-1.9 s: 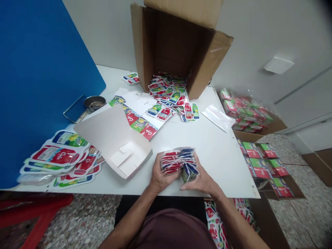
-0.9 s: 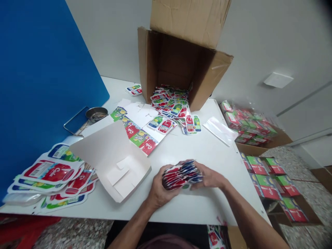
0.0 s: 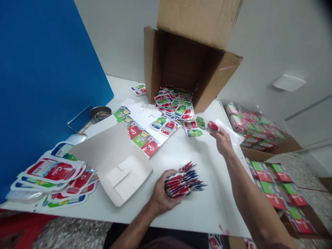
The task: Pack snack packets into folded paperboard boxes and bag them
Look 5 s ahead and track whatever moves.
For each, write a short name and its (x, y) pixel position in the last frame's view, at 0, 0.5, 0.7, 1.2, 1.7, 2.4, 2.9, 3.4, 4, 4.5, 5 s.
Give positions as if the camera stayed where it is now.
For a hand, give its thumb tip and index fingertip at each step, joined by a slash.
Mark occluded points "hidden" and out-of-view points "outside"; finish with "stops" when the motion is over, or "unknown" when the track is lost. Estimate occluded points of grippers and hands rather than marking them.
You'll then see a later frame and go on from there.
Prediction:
stack of red and green snack packets: (183, 182) (187, 187) (188, 187) (186, 179) (185, 186) (122, 170) (122, 173) (123, 174) (125, 172) (124, 175) (149, 192)
red and green snack packet: (207, 125) (191, 156) (184, 169) hidden hidden hidden hidden hidden hidden hidden hidden
Cola-printed paperboard box: (117, 166) (117, 166) (117, 166) (117, 166) (117, 166) (117, 166) (117, 166) (117, 166) (117, 166) (115, 165) (147, 180)
left hand: (182, 196)/(177, 172) (186, 200)/(178, 178) (186, 201)/(179, 177) (186, 193)/(173, 171) (187, 208)/(173, 175) (110, 162)/(114, 181) (115, 174)/(109, 184) (116, 177)/(117, 169) (124, 181)/(122, 170) (119, 188)/(94, 177) (137, 204)/(125, 186)

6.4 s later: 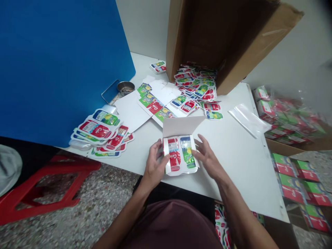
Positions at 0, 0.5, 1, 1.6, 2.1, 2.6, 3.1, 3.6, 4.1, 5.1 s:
Cola-printed paperboard box: (181, 145) (184, 157) (182, 159) (184, 159) (184, 158) (184, 155) (184, 154) (184, 156) (182, 152) (197, 137)
left hand: (169, 154)/(162, 141) (167, 152)/(170, 140) (172, 156)/(172, 150) (171, 184)/(183, 166) (175, 179)/(185, 175) (177, 180)/(185, 171) (179, 174)/(187, 166) (177, 180)/(185, 168) (175, 167)/(182, 163) (197, 123)/(192, 127)
right hand: (191, 149)/(195, 134) (200, 149)/(197, 147) (192, 147)/(188, 140) (192, 180)/(186, 167) (191, 179)/(185, 174) (191, 175)/(186, 171) (194, 173)/(190, 165) (194, 177)/(191, 170) (191, 174)/(200, 152) (244, 121)/(241, 120)

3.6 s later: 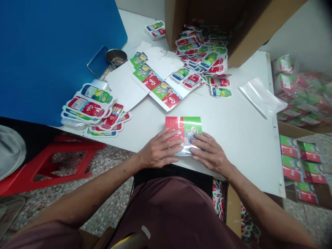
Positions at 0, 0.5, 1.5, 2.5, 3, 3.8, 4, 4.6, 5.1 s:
Cola-printed paperboard box: (184, 136) (181, 131) (199, 114) (202, 120) stops
clear plastic bag: hidden hidden (264, 90) (210, 168) (209, 173) (202, 158) (203, 159) (201, 150) (211, 159)
left hand: (176, 159)/(184, 148) (174, 147)/(181, 142) (201, 97)/(195, 103) (209, 152)/(203, 155) (208, 152)/(206, 154) (192, 175)/(182, 149) (182, 155)/(182, 157) (179, 159)/(172, 141) (176, 158)/(163, 169)
right hand: (194, 157)/(191, 149) (191, 153)/(202, 131) (256, 98)/(252, 98) (218, 195)/(214, 198) (237, 168)/(244, 157) (229, 156)/(218, 160) (236, 160)/(219, 160) (237, 158)/(214, 162) (218, 176)/(214, 176)

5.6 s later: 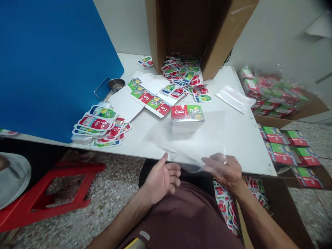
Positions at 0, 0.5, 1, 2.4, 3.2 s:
clear plastic bag: (191, 143) (194, 144) (194, 145) (183, 164) (199, 169)
left hand: (167, 155)/(180, 169) (165, 147)/(177, 150) (163, 140)/(175, 148) (174, 141)/(174, 143) (171, 137)/(175, 133)
right hand: (205, 167)/(202, 160) (209, 166)/(205, 162) (211, 165)/(206, 162) (223, 142)/(220, 150) (213, 136)/(209, 136)

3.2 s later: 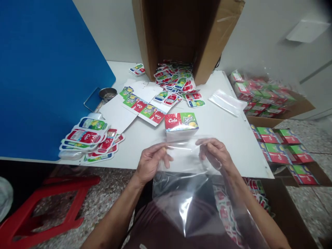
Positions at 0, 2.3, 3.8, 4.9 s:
clear plastic bag: (195, 183) (184, 126) (182, 124) (181, 124)
right hand: (208, 146)/(204, 145) (193, 127)/(194, 126) (182, 137)/(185, 120) (182, 135)/(183, 119)

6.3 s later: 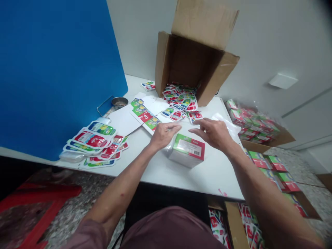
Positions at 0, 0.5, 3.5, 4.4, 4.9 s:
clear plastic bag: (186, 144) (187, 144) (194, 147) (191, 153) (189, 152)
left hand: (182, 128)/(181, 126) (179, 122)/(183, 124) (165, 121)/(178, 130) (175, 153)/(169, 144) (171, 156)/(169, 158)
right hand: (192, 130)/(193, 127) (214, 124)/(214, 124) (227, 203)/(225, 198) (216, 171)/(211, 168) (206, 166)/(210, 161)

